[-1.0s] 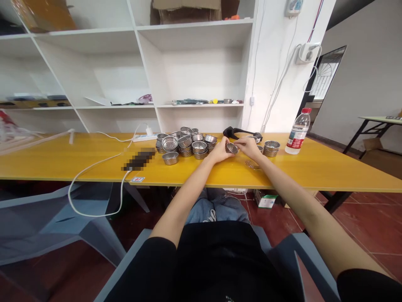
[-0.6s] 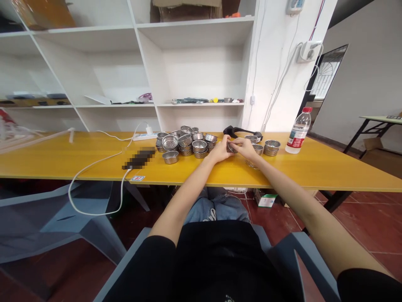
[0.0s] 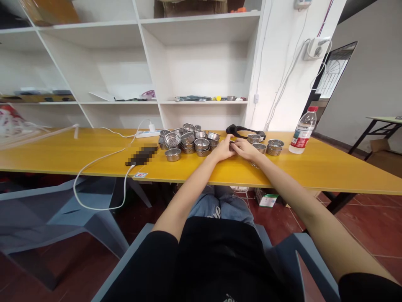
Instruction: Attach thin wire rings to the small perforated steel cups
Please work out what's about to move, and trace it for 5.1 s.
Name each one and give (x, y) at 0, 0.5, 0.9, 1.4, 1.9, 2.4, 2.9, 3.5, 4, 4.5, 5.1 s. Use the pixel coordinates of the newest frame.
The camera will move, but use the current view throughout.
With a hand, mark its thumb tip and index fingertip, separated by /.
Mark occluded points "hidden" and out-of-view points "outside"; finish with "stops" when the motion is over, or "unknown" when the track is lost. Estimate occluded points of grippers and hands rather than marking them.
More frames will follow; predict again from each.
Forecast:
small perforated steel cup: (232, 147) (235, 147) (237, 147) (240, 148) (210, 126) (203, 126) (201, 131) stops
small perforated steel cup: (274, 148) (274, 148) (274, 148) (274, 148) (274, 148) (274, 148) (274, 148) (276, 148) (243, 145) (236, 145) (235, 143)
left hand: (236, 152)/(235, 138) (238, 151)/(235, 142) (241, 154)/(238, 149) (240, 155)/(242, 143) (215, 129)/(210, 121) (207, 128)/(203, 124) (204, 130)/(202, 127) (247, 155)/(250, 154) (239, 147)/(243, 142) (232, 148)/(235, 146) (235, 149)/(232, 147)
right hand: (231, 145)/(233, 152) (232, 139)/(237, 148) (236, 135)/(239, 147) (239, 132)/(242, 145) (242, 134)/(240, 139) (242, 140)/(242, 144) (243, 140)/(242, 144) (253, 143)/(254, 142) (241, 149)/(239, 144) (241, 143)/(237, 142) (237, 139)/(237, 144)

